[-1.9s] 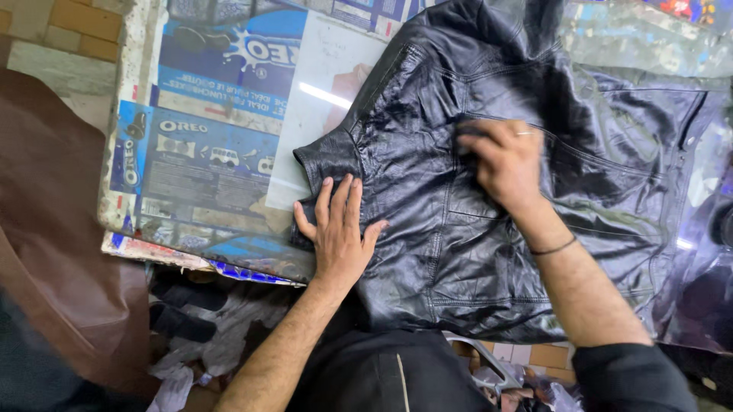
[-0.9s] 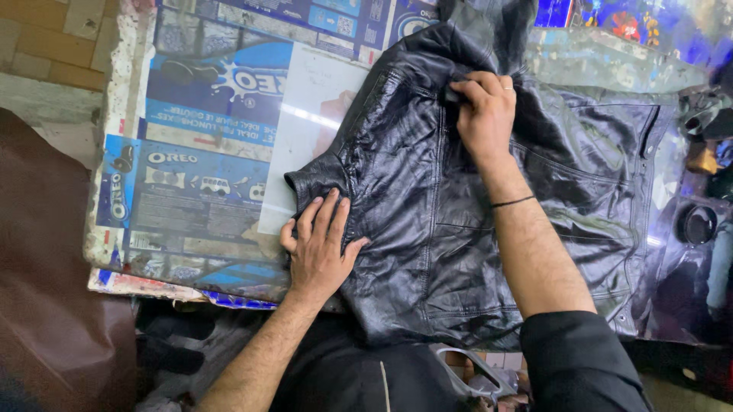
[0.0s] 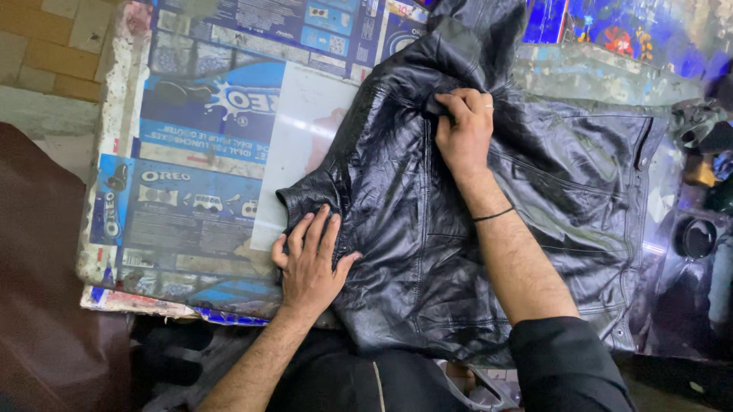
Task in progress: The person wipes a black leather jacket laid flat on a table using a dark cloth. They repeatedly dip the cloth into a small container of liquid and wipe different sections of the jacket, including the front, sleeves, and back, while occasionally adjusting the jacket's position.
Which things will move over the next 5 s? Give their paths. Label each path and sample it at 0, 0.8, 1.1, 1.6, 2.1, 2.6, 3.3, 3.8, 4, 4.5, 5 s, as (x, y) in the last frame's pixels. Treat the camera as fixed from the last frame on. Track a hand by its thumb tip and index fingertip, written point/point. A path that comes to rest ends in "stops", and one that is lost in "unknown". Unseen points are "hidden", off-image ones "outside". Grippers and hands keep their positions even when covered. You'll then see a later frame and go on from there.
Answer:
dark cloth pad: (440, 105) (454, 120) (463, 152) (451, 201) (464, 190) (462, 206) (432, 190) (439, 146) (434, 138) (449, 167) (453, 136)
left hand: (357, 255)/(337, 215) (357, 255)/(336, 215) (357, 252)/(336, 214) (360, 263)/(326, 215) (359, 262)/(330, 217) (422, 302)/(406, 259) (433, 300)/(411, 256) (433, 296)/(414, 256) (433, 295)/(413, 255) (430, 296)/(413, 257) (427, 301)/(417, 266)
right hand: (451, 115)/(446, 98) (460, 136)/(446, 123) (466, 162)/(455, 149) (456, 220)/(443, 204) (467, 206)/(461, 192) (456, 227)/(458, 211) (437, 198)/(424, 192) (446, 159)/(433, 153) (455, 144)/(441, 133) (455, 194)/(437, 183) (462, 158)/(446, 146)

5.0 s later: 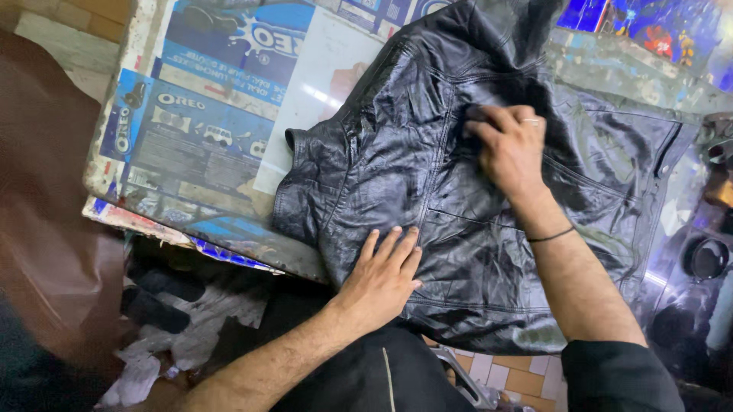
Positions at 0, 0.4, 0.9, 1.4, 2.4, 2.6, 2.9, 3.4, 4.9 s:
dark cloth pad: (475, 121) (462, 156) (363, 177) (372, 134) (361, 184) (365, 218) (394, 184) (375, 147) (465, 143)
left hand: (416, 282)/(413, 246) (366, 224)/(355, 176) (373, 226)/(331, 160) (373, 228)/(331, 162) (356, 245)/(309, 193) (353, 243)/(309, 190) (354, 242)/(321, 187) (352, 244)/(320, 190) (322, 135)/(320, 125)
right hand: (480, 146)/(466, 130) (447, 185)/(437, 169) (386, 188)/(367, 175) (378, 160)/(364, 151) (374, 212)/(353, 203) (400, 224)/(376, 212) (413, 206)/(394, 193) (390, 166)/(377, 158) (444, 162)/(436, 155)

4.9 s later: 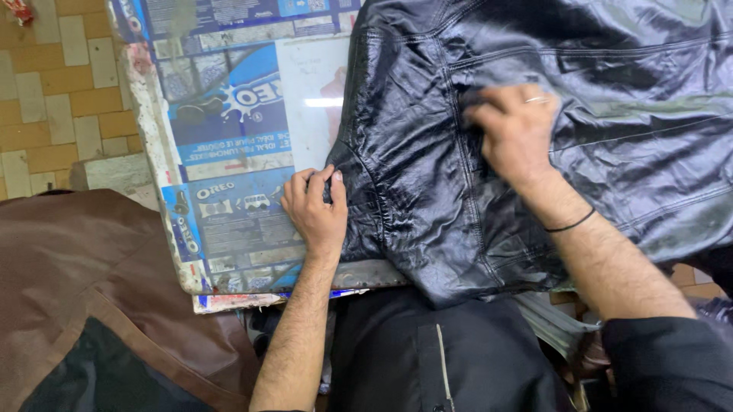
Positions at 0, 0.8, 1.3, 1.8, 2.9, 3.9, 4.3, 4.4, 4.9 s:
black leather jacket: (538, 126) (538, 126) (538, 126) (557, 133) (492, 141) (537, 96) (554, 97) (559, 95) (530, 101)
dark cloth pad: (473, 109) (548, 66) outside outside outside outside (655, 69) (658, 65) (653, 43)
left hand: (339, 177)/(332, 169) (333, 201)/(323, 189) (335, 158)/(331, 146) (479, 34)/(508, 0) outside (349, 233)/(349, 225) (382, 209)/(377, 205) (389, 208)/(365, 203) (397, 229)/(358, 233)
right hand: (461, 140)/(449, 138) (552, 94)/(549, 74) outside outside outside outside (694, 75)/(694, 40) (694, 72)/(696, 42) (692, 49)/(694, 13)

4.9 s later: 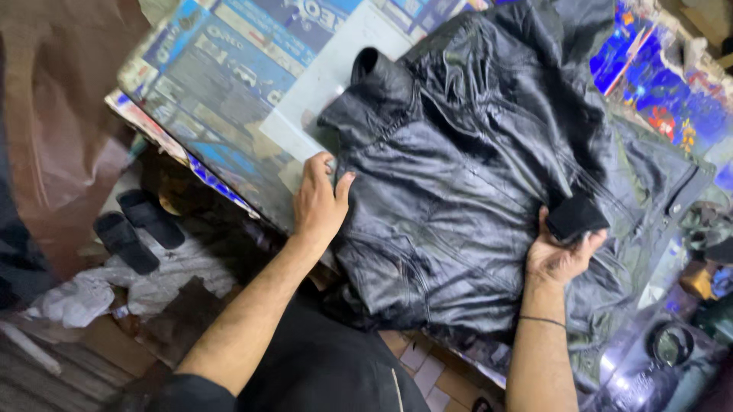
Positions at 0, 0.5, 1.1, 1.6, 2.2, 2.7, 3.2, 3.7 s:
dark cloth pad: (575, 217) (585, 221) (542, 211) (476, 197) (463, 156) (472, 176) (433, 169) (436, 212)
left hand: (359, 179)/(332, 152) (381, 215)/(371, 172) (402, 251)/(400, 194) (406, 250)/(393, 191) (407, 251)/(388, 190) (404, 239)/(390, 188) (402, 251)/(378, 178) (401, 248)/(378, 178)
right hand: (590, 234)/(601, 219) (606, 238)/(605, 218) (554, 221)/(550, 203) (466, 220)/(470, 198) (449, 181)/(437, 170) (457, 202)/(445, 187) (440, 182)/(428, 169) (452, 224)/(437, 208)

